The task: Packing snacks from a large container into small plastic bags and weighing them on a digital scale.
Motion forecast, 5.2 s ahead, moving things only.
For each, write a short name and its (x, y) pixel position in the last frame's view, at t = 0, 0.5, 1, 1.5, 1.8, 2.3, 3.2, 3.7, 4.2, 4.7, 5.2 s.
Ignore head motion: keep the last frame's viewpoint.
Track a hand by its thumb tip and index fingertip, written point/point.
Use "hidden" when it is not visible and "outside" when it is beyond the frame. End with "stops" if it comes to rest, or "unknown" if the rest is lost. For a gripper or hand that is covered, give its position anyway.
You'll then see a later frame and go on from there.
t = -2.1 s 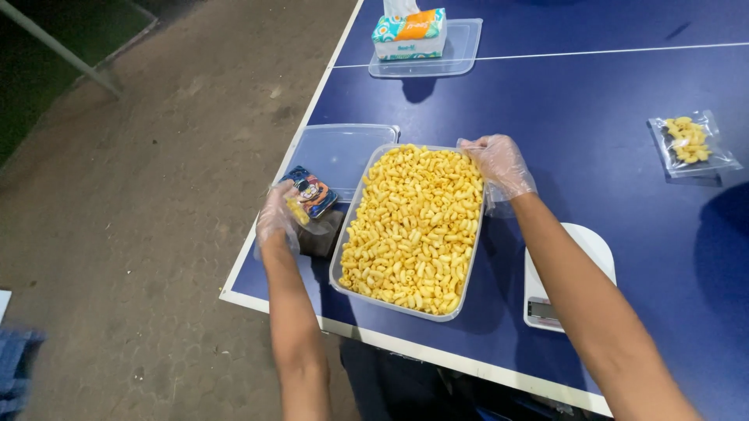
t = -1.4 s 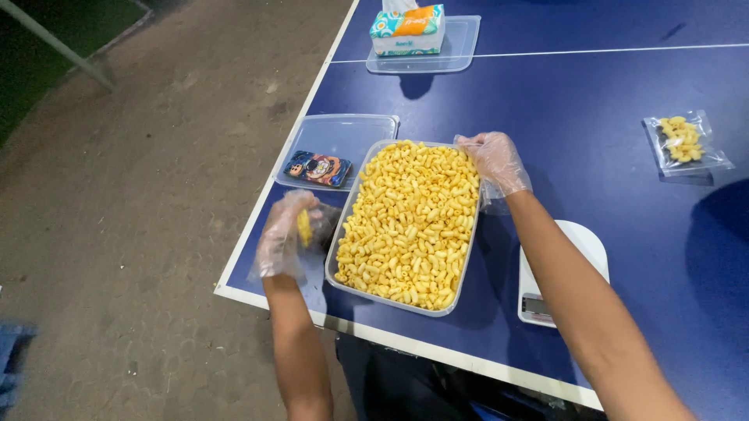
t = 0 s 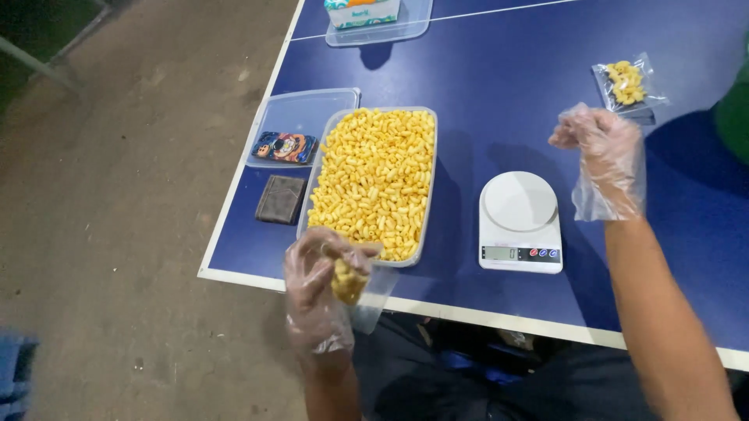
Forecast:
small clear plastic bag of snacks: (350, 283) (345, 245) (338, 292) (300, 242) (342, 157) (360, 144) (357, 150) (338, 156) (370, 188) (513, 203) (511, 197)
left hand: (332, 268)/(338, 245) (302, 262)/(318, 228) (351, 288)/(346, 263) (315, 243)/(293, 218) (349, 162)/(332, 133) (361, 149)/(348, 135) (353, 152)/(343, 145) (337, 149)/(330, 135) (326, 178)/(364, 140) (512, 171)/(496, 155) (497, 170)/(479, 157)
right hand: (571, 103)/(561, 119) (571, 141)/(569, 155) (438, 202)/(442, 193) (392, 236)/(393, 225) (375, 183)/(378, 182) (348, 150)/(349, 134) (319, 152)/(321, 136) (385, 119)/(392, 111) (588, 147)/(585, 139) (600, 145)/(586, 139) (605, 137)/(590, 136)

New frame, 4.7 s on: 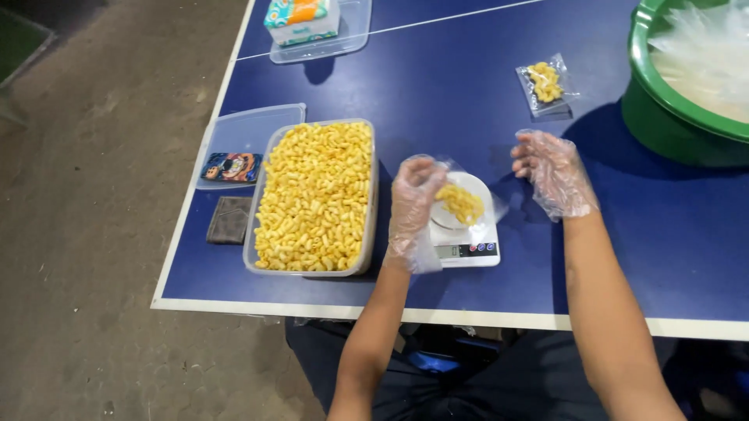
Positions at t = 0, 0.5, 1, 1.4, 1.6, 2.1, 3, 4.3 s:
large clear container of yellow snacks: (314, 196) (314, 196) (314, 196) (314, 196) (310, 213) (313, 242) (324, 218) (307, 230)
left hand: (450, 173)/(434, 158) (438, 173)/(421, 162) (400, 284)/(380, 260) (363, 273)/(342, 269) (317, 294)/(312, 303) (252, 339)/(249, 346) (233, 257)/(227, 263) (201, 296)/(186, 272)
right hand: (531, 141)/(520, 136) (533, 134)/(521, 134) (539, 133)/(525, 134) (550, 132)/(531, 139) (553, 131)/(531, 141) (553, 132)/(530, 145) (525, 147)/(517, 147) (437, 218)/(441, 156)

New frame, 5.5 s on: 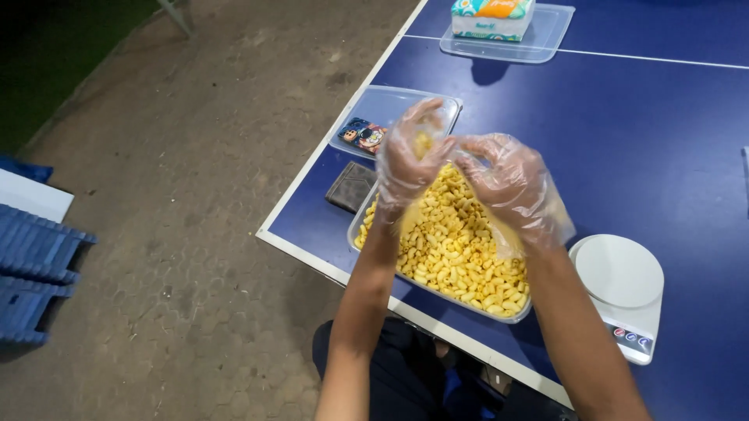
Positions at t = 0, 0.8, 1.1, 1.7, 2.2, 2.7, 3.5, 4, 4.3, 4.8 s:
small clear plastic bag of snacks: (426, 143) (452, 180) (455, 177) (466, 178) (460, 175) (459, 168) (609, 262) stops
left hand: (462, 145)/(446, 114) (466, 185)/(461, 161) (464, 184)/(460, 164) (465, 186)/(464, 158) (461, 163)/(461, 143) (482, 180)/(463, 120) (487, 182)/(460, 138) (476, 176)/(461, 136) (472, 176)/(460, 140) (470, 175)/(462, 144)
right hand: (469, 174)/(472, 151) (463, 216)/(459, 202) (474, 204)/(470, 202) (460, 181)/(458, 165) (469, 161)/(472, 156) (489, 174)/(492, 159) (659, 226)/(655, 240) outside/(701, 199) (718, 206)/(691, 202) (689, 216)/(673, 217)

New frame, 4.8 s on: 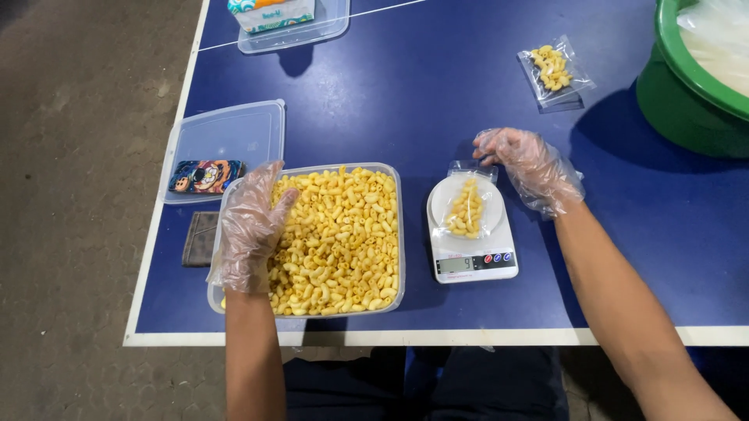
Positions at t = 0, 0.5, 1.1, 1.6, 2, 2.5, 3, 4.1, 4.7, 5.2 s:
small clear plastic bag of snacks: (467, 207) (466, 200) (443, 310) (421, 337) (414, 342) (426, 333) (431, 342) (427, 342) (423, 324) (421, 325)
left hand: (298, 191)/(280, 161) (243, 224)/(233, 172) (425, 322)/(392, 275) (402, 336)/(396, 341) (398, 350)/(399, 362) (397, 343)/(397, 344) (400, 356)/(404, 359) (390, 350)/(397, 353) (417, 355)/(377, 327) (420, 348)/(368, 333)
right hand: (495, 143)/(488, 148) (479, 182)/(486, 172) (452, 313)/(448, 291) (406, 347)/(425, 334) (408, 354)/(428, 340) (419, 328)/(443, 328) (433, 346)/(443, 337) (408, 355)/(424, 336) (415, 312)/(403, 304) (399, 364)/(412, 345)

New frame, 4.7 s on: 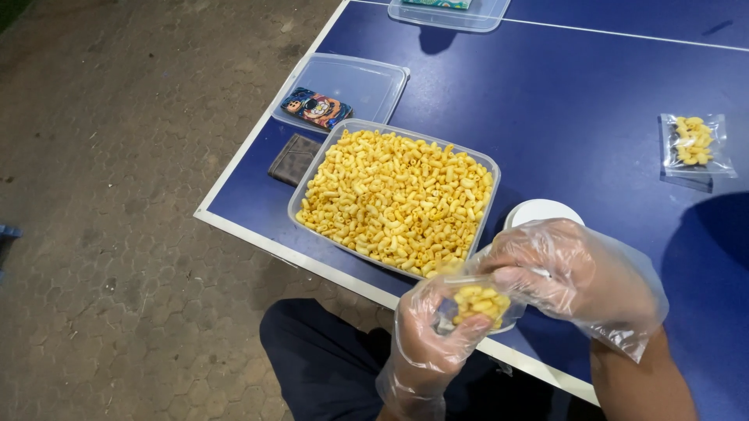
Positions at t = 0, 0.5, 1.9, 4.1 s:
small clear plastic bag of snacks: (480, 303) (478, 302) (452, 276) (445, 256)
left hand: (481, 317)/(451, 279) (481, 315)/(439, 282) (473, 294)/(443, 259) (479, 283)/(466, 260)
right hand: (500, 278)/(482, 272) (475, 310)/(483, 305) (458, 308)/(477, 297) (468, 290)/(433, 274)

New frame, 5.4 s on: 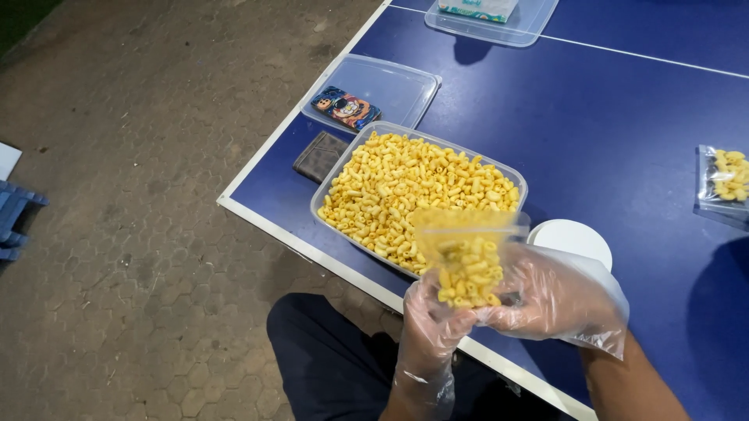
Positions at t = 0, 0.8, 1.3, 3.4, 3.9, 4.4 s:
small clear plastic bag of snacks: (469, 263) (479, 267) (477, 277) (454, 283) (451, 288) (465, 299)
left hand: (481, 306)/(476, 270) (491, 301)/(484, 270) (489, 309)/(480, 281) (478, 296)/(468, 251) (459, 284)/(464, 253) (451, 272)/(462, 266)
right hand: (478, 322)/(442, 274) (483, 299)/(447, 244) (482, 320)/(435, 262) (504, 247)/(469, 285) (462, 328)/(435, 298) (483, 280)/(450, 263)

